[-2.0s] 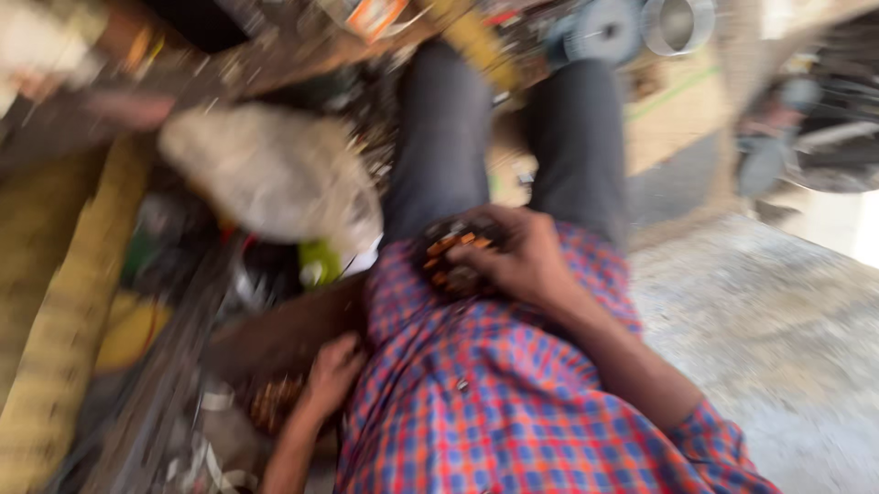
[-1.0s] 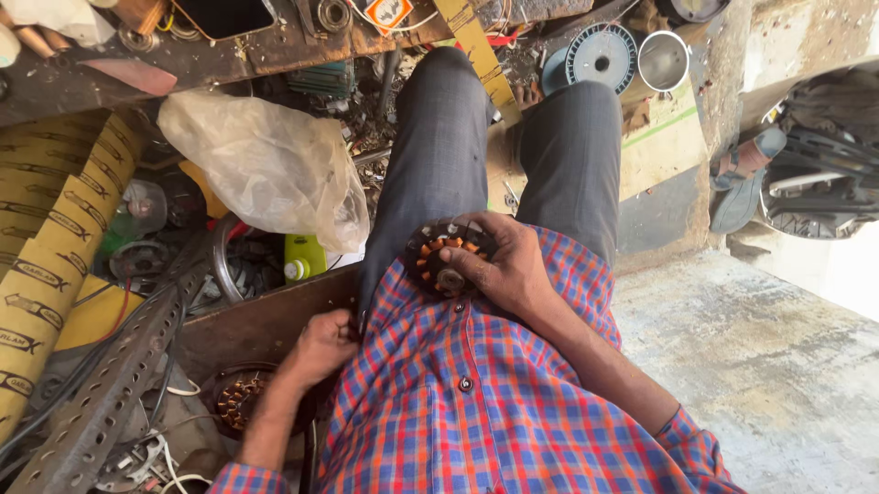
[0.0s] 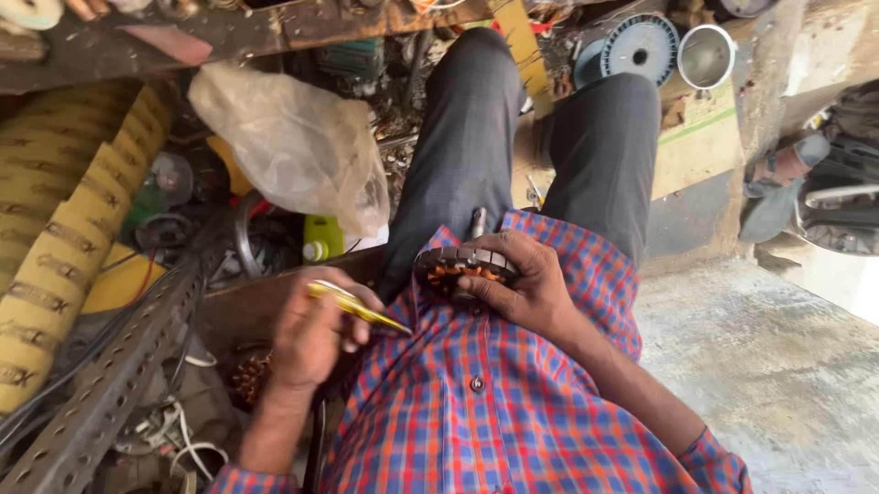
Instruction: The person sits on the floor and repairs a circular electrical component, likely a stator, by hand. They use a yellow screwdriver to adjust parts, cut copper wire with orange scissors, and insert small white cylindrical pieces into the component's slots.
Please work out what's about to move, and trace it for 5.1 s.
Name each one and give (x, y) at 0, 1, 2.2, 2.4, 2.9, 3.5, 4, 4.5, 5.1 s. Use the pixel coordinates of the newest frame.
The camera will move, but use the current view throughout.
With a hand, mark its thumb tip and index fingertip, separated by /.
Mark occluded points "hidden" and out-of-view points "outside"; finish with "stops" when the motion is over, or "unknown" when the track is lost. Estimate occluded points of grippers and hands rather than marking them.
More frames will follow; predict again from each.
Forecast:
round stator with copper windings and shaft: (464, 269) (495, 254) (478, 242) (482, 245) (474, 244) (467, 268) stops
yellow screwdriver: (354, 306) (484, 206) (426, 209) (441, 209) (516, 327) (455, 304) stops
orange-handled scissors: outside outside outside outside outside outside outside (508, 18) (555, 114)
yellow paper strip: (523, 52) (523, 52) (523, 52) (523, 52) (523, 52) (523, 52) outside hidden hidden
left hand: (339, 299)/(348, 289) (508, 233)/(500, 206) (459, 223)/(442, 204) (465, 231)/(452, 214) (476, 316)/(481, 296) (406, 147)/(398, 137) outside outside outside
right hand: (465, 279)/(468, 246) (507, 265)/(497, 236) (485, 254)/(483, 237) (484, 256)/(481, 237) (495, 256)/(488, 231) (527, 213)/(521, 187) outside outside (552, 158)/(558, 90)

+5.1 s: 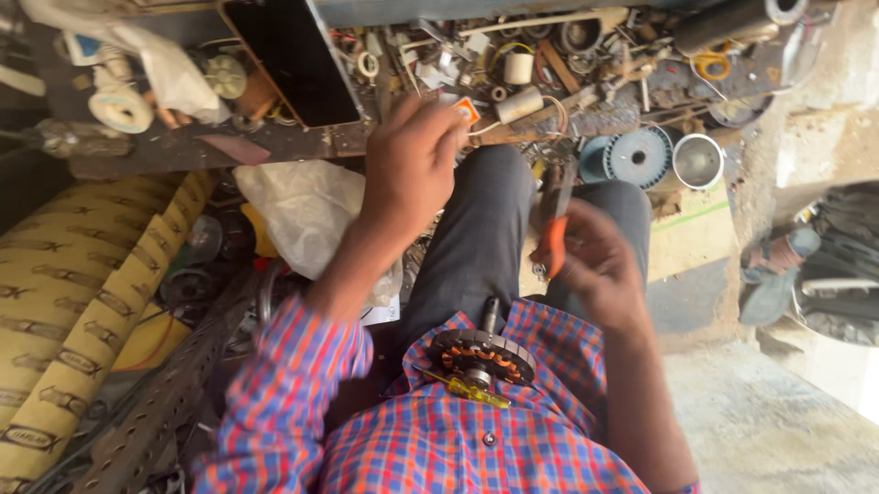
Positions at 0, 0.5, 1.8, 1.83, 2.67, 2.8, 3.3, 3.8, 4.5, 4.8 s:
orange-handled scissors: (556, 226) (494, 280) (489, 271) (489, 271) (510, 271) (494, 273) (491, 272) (470, 261) (459, 139) (438, 89)
small white paper piece: hidden (466, 212) (481, 214) (481, 214) (475, 213) (480, 216) (473, 215) (442, 200) (438, 211) (414, 218)
left hand: (449, 135)/(452, 128) (465, 208)/(472, 192) (480, 211)/(477, 201) (480, 211)/(477, 201) (474, 211)/(465, 186) (475, 213)/(460, 189) (469, 212)/(448, 183) (436, 198)/(416, 171) (439, 220)/(433, 196) (413, 224)/(414, 212)
right hand: (554, 261)/(559, 206) (509, 315)/(499, 251) (487, 303)/(492, 242) (486, 302)/(491, 241) (505, 294)/(510, 237) (493, 303)/(495, 245) (488, 296)/(487, 244) (474, 287)/(463, 230) (467, 166)/(471, 133) (440, 135)/(437, 127)

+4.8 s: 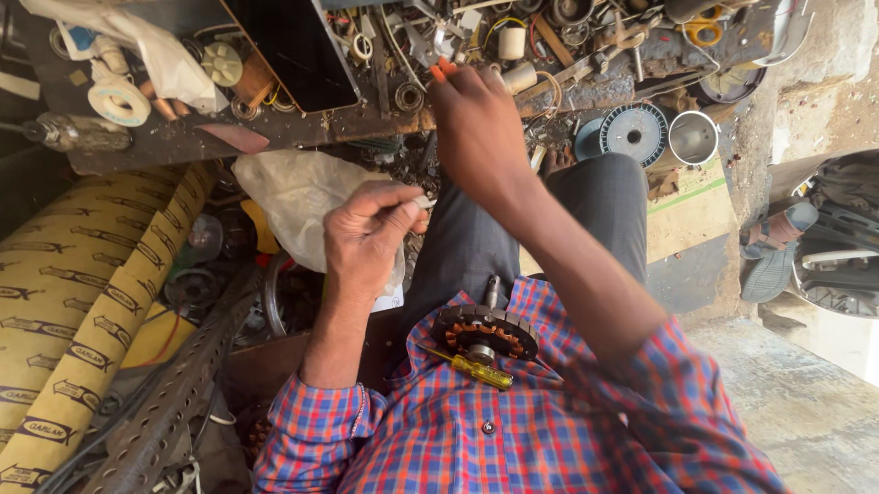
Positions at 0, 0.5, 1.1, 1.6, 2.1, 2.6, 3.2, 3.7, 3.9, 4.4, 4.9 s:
orange-handled scissors: (442, 67) (456, 81) stops
small white paper piece: (422, 202) (483, 240) (490, 247) (469, 221) (425, 199) (428, 196) (429, 219) hidden hidden hidden hidden
small metal bushing: hidden hidden hidden hidden hidden hidden (498, 97) (441, 174) (438, 171) (339, 186) (369, 169)
left hand: (420, 209)/(421, 196) (473, 242)/(474, 235) (486, 249)/(476, 221) (466, 221)/(458, 196) (407, 206)/(412, 193) (425, 202)/(429, 189) (425, 199)/(432, 192) (448, 184)/(432, 148) (436, 178)/(425, 154) (358, 169)/(353, 151) (315, 166)/(319, 155)
right hand: (446, 116)/(443, 107) (495, 249)/(497, 237) (495, 246)/(497, 244) (485, 236)/(477, 220) (500, 73)/(496, 63) (521, 59)/(515, 39) (503, 100)/(491, 74) (449, 188)/(445, 160) (446, 185)/(444, 158) (465, 155)/(468, 154) (546, 76)/(550, 63)

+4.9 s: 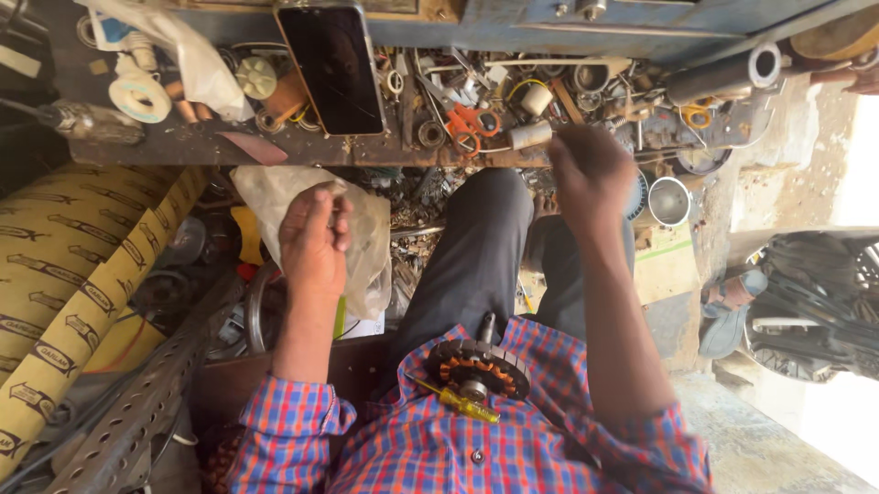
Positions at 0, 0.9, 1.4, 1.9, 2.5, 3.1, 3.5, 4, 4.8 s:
small metal bushing: (380, 204) (449, 178) (456, 187) (459, 199) (496, 234) (486, 222) (407, 181) (441, 204) (492, 261)
metal mixer blade with shaft: hidden (495, 165) (493, 177) (493, 197) (500, 227) (498, 218) (456, 94) (489, 106) (489, 106)
steel mixer jar: (669, 202) (669, 202) (669, 202) (669, 202) (669, 202) (669, 202) (669, 202) (669, 202) (699, 229)
left hand: (329, 195)/(332, 184) (447, 189)/(448, 164) (453, 194)/(450, 170) (457, 206)/(457, 186) (501, 242)/(506, 212) (483, 225)/(480, 199) (392, 184)/(399, 178) (431, 205)/(442, 207) (482, 253)/(499, 258)
right hand: (554, 137)/(559, 126) (513, 164)/(503, 157) (509, 181)/(502, 172) (497, 216)/(498, 187) (511, 236)/(489, 228) (508, 222)/(492, 203) (478, 113)/(479, 95) (695, 187)/(730, 173) (678, 229)/(685, 238)

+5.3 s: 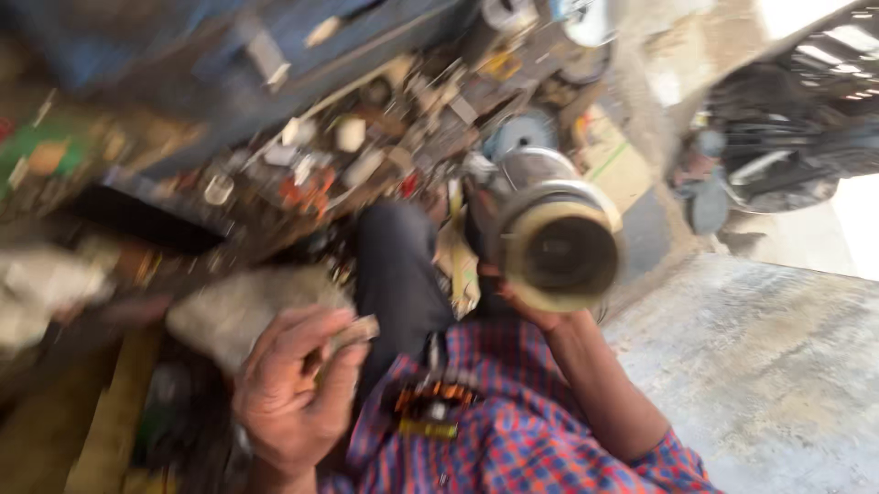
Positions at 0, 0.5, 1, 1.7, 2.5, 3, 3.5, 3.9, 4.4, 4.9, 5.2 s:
small metal bushing: (360, 331) (435, 311) hidden hidden hidden hidden hidden hidden hidden hidden hidden
steel mixer jar: (549, 231) (480, 249) (479, 249) (487, 243) (493, 240) (470, 274) (444, 292) (442, 291) (441, 293) (446, 286) (454, 275)
left hand: (358, 349)/(349, 322) (426, 334)/(426, 308) (444, 313)/(438, 311) (473, 331)/(456, 318) (455, 339)/(447, 285) (484, 375)/(394, 286) (460, 354)/(386, 281) (462, 357)/(392, 285) (453, 352)/(374, 283) (452, 350)/(373, 275) (461, 347)/(384, 268)
right hand: (576, 221)/(526, 212) (539, 236)/(458, 240) (541, 237)/(461, 240) (538, 241)/(462, 246) (502, 242)/(453, 266) (488, 256)/(465, 248) (430, 334)/(411, 307) (440, 326)/(419, 302) (433, 320)/(417, 308) (427, 320)/(403, 316) (416, 297)/(397, 285)

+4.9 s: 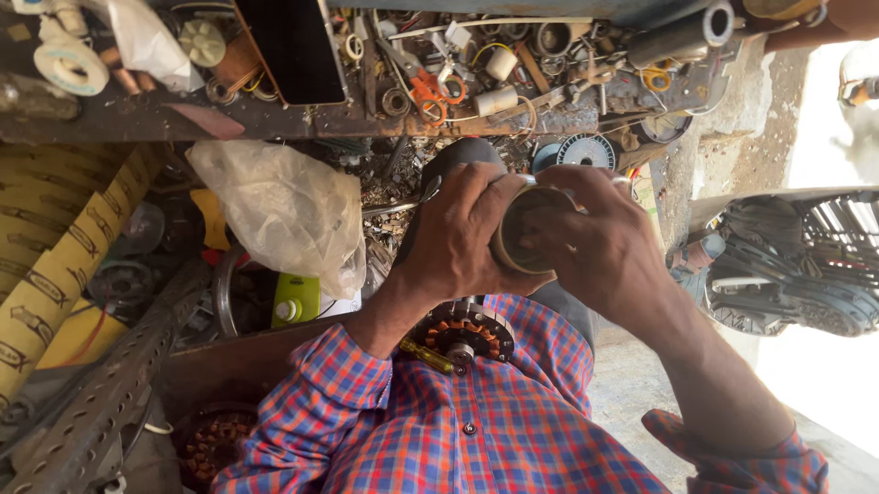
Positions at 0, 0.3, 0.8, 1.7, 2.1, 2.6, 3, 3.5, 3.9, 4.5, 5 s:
steel mixer jar: (533, 228) (531, 225) (530, 243) (504, 190) (582, 219) (606, 291) (619, 323) (600, 328) (601, 343) (609, 346) (609, 270)
left hand: (551, 272)/(524, 178) (549, 276)/(518, 181) (557, 268)/(535, 164) (537, 254)/(499, 146) (619, 326)/(642, 228) (564, 344)/(562, 257) (603, 350)/(603, 335) (615, 331)/(640, 359) (634, 359)/(644, 379) (604, 361)/(621, 373) (617, 315)/(632, 300)
right hand: (540, 239)/(528, 226) (582, 200)/(591, 176) (295, 140)/(281, 138) (474, 143)/(455, 66) (678, 247)/(678, 224) (663, 298)/(650, 270) (626, 302)/(603, 282) (612, 324)/(591, 301) (609, 326)/(587, 301) (603, 316)/(586, 293) (656, 290)/(651, 271)

